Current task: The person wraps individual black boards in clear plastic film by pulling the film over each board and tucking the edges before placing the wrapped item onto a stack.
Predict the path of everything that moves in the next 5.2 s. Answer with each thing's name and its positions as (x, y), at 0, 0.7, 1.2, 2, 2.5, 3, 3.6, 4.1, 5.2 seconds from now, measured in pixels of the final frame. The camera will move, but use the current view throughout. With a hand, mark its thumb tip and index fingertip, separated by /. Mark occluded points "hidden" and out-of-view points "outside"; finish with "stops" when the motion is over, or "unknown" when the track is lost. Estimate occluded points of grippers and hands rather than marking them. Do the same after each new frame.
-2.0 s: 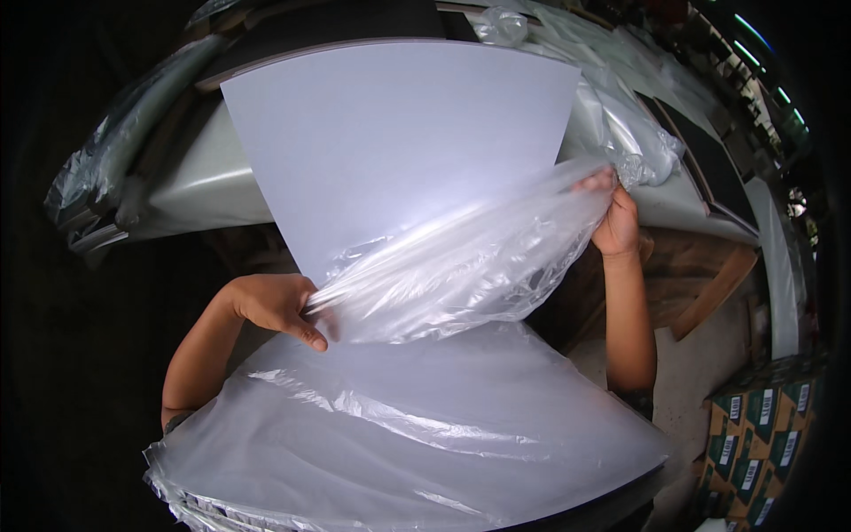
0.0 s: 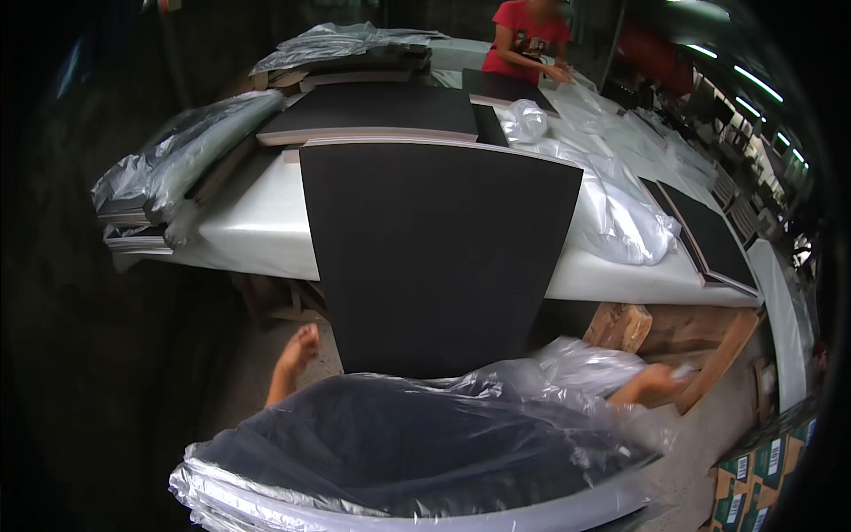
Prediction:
black and white board: (436, 253) (442, 252) (449, 258) (402, 231) stops
clear plastic bag: (585, 370) (536, 339) (547, 336) (524, 220) (509, 233) (503, 236) (497, 233) (489, 233) (490, 237)
left hand: (319, 334)/(327, 334) (350, 301)/(355, 295) (354, 307)/(354, 302) (433, 279)/(441, 290) (429, 289)/(428, 316) (440, 313)/(434, 311) (445, 328)/(437, 321) (394, 261)/(394, 264) (447, 329)/(436, 331)
right hand: (676, 309)/(676, 306) (548, 296)/(547, 315) (555, 305)/(547, 321) (489, 275)/(454, 259) (467, 295)/(463, 297) (466, 301)/(465, 302) (472, 297)/(464, 287) (499, 301)/(491, 292) (463, 318)/(460, 316)

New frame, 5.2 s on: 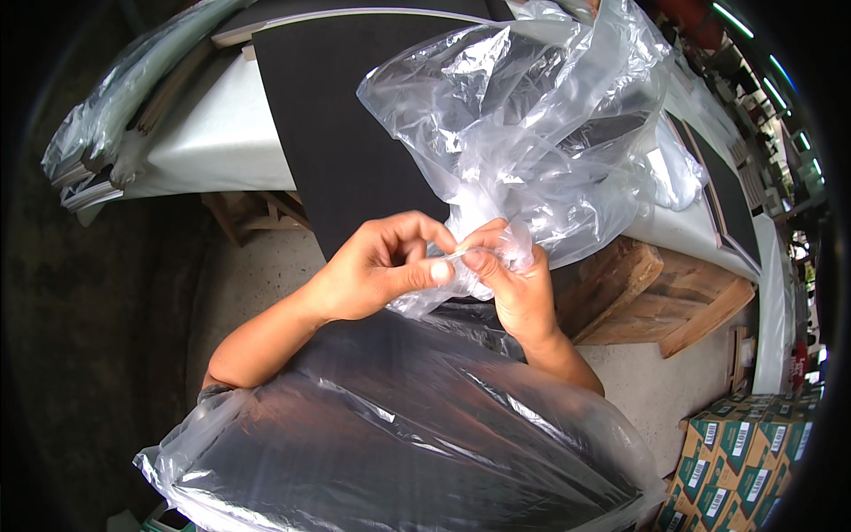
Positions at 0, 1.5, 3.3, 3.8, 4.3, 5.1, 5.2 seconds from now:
clear plastic bag: (512, 146) (501, 142) (457, 213) (518, 243) (477, 258) (482, 127) (425, 139)
left hand: (446, 268)/(432, 269) (447, 261)/(436, 264) (300, 211)/(321, 216) (324, 298)/(330, 293) (278, 235)/(293, 202) (222, 255)/(257, 196) (254, 239)/(273, 179)
right hand: (469, 254)/(465, 249) (471, 245)/(466, 247) (568, 265)/(567, 269) (655, 250)/(642, 261) (625, 251)/(612, 244) (616, 148)/(618, 127) (564, 195)/(557, 177)

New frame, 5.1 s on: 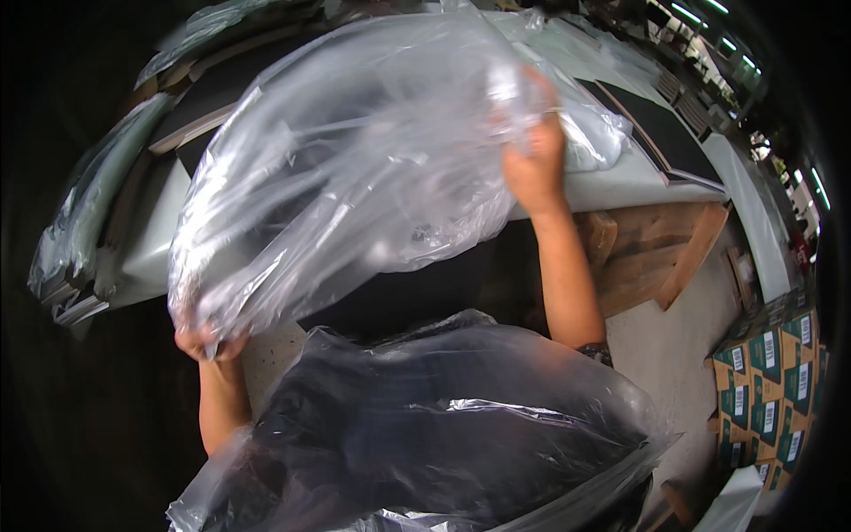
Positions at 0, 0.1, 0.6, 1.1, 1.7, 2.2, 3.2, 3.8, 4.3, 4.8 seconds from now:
black and white board: (386, 233) (386, 233) (386, 233) (379, 272) (381, 249) (413, 384) (388, 442) stops
clear plastic bag: (359, 180) (328, 203) (311, 140) (363, 261) (376, 242) (412, 391) (386, 453) stops
clear plastic bag: hidden hidden (460, 242) (457, 302) (454, 332) (479, 303) (502, 224) (488, 210) (478, 221) (465, 226)
left hand: (191, 345)/(203, 293) (215, 326)/(217, 274) (184, 198)/(175, 135) (167, 267)/(172, 258) (273, 337)/(273, 343) (302, 353)/(302, 342) (373, 279)/(366, 267) (363, 287)/(356, 286) (356, 282)/(365, 299) (378, 337)/(372, 359)
right hand: (501, 142)/(495, 122) (471, 206)/(459, 191) (555, 121)/(547, 80) (616, 249)/(622, 223) (499, 315)/(492, 313) (481, 313)/(476, 309) (406, 246)/(358, 213) (383, 266)/(378, 269) (378, 276)/(382, 286) (397, 308)/(424, 299)

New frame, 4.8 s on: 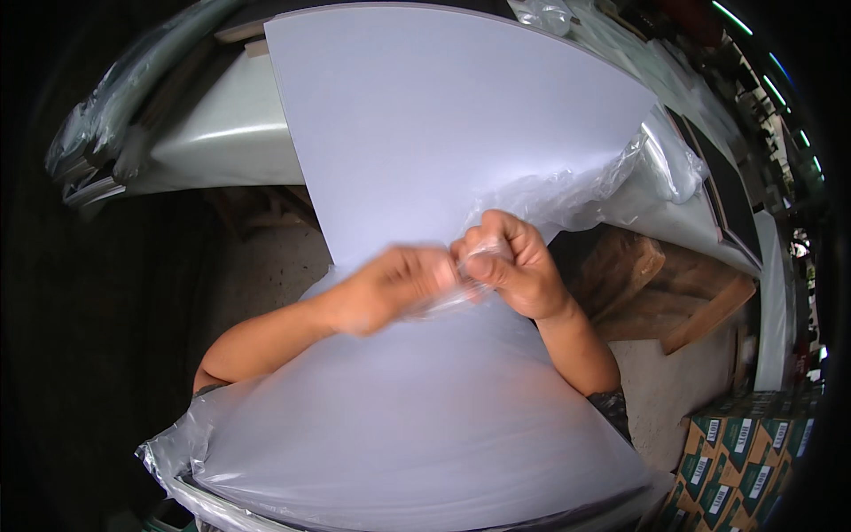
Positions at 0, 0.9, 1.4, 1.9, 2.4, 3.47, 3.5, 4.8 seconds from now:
black and white board: (439, 133) (439, 133) (439, 133) (439, 133) (432, 305) (410, 408) stops
clear plastic bag: (545, 206) (401, 229) (477, 258) (443, 59) (444, 295) (410, 408) stops
left hand: (438, 295)/(420, 315) (240, 165)/(283, 164) (306, 222)/(313, 232) (227, 89)/(250, 32) (196, 273)/(218, 244) (319, 261)/(325, 260) (317, 263)/(323, 262) (398, 376)/(433, 348)
right hand: (479, 270)/(505, 269) (591, 236)/(569, 231) (631, 250)/(615, 238) (667, 127)/(673, 109) (679, 308)/(690, 279) (551, 282)/(548, 270) (565, 287)/(552, 272) (646, 111)/(637, 103)

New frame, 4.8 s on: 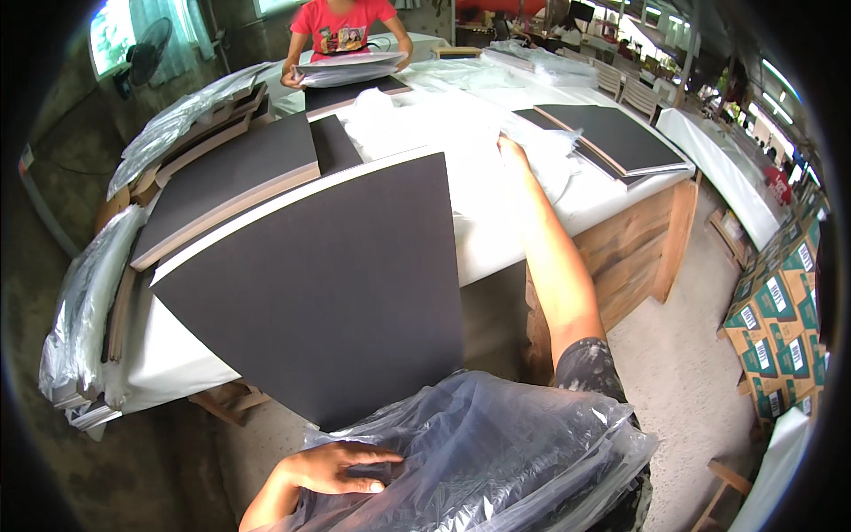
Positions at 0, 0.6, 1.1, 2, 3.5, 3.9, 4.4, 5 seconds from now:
bunch of clear plastic bags: (499, 160) (451, 90) (355, 241) (363, 271) (311, 328) (351, 411) (368, 403) (356, 382)
left hand: (380, 493)/(401, 460) (362, 476)/(378, 426) (260, 354)/(279, 325) (340, 406)/(340, 391) (307, 446)/(316, 416) (308, 388)/(345, 344) (320, 359)/(316, 383) (346, 381)/(318, 325)
right hand: (487, 138)/(476, 137) (438, 45)/(426, 45) (429, 309)/(452, 288) (514, 243)/(488, 212) (420, 297)/(416, 306) (412, 435)/(403, 437) (391, 417)/(393, 409) (373, 342)/(352, 324)

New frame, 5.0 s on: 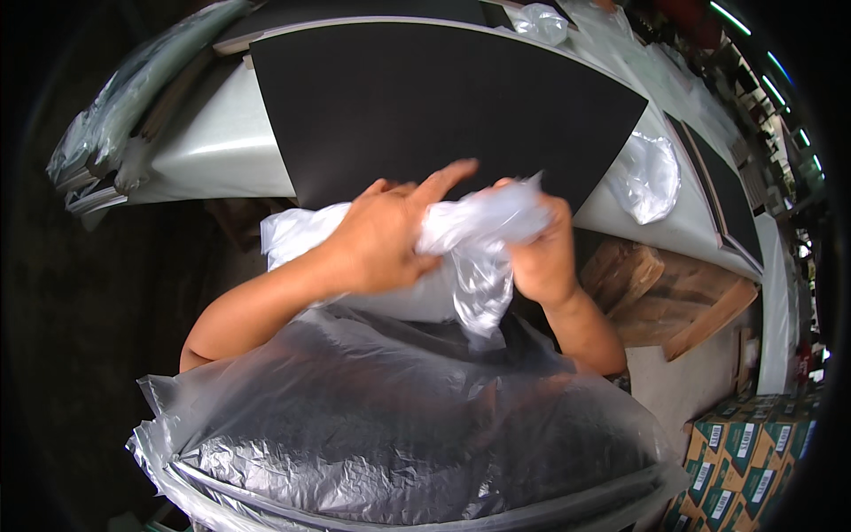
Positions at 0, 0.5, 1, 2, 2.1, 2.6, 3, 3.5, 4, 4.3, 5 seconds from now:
black and white board: (439, 133) (439, 133) (439, 133) (439, 133) (439, 133) (439, 133) (439, 133) (439, 133) (439, 133) (439, 133) (440, 297)
bunch of clear plastic bags: (439, 253) (387, 259) (565, 235) (454, 279) (453, 282) (450, 293) (438, 255) (466, 267) (487, 267) (481, 137) (442, 287)
left hand: (434, 246)/(432, 172) (435, 278)/(437, 256) (441, 253)/(439, 231) (405, 212)/(409, 216) (420, 223)/(425, 227) (394, 186)/(403, 214) (317, 184)/(354, 216) (314, 298)/(316, 291) (256, 281)/(288, 274) (245, 108)/(259, 68) (246, 248)/(268, 217)
right hand: (502, 218)/(493, 187) (464, 232)/(440, 222) (657, 156)/(643, 144) (474, 230)/(468, 218) (473, 226)/(469, 218) (493, 248)/(473, 234) (558, 244)/(543, 235) (618, 195)/(591, 190) (664, 242)/(647, 195) (681, 165)/(695, 148) (659, 277)/(657, 272)

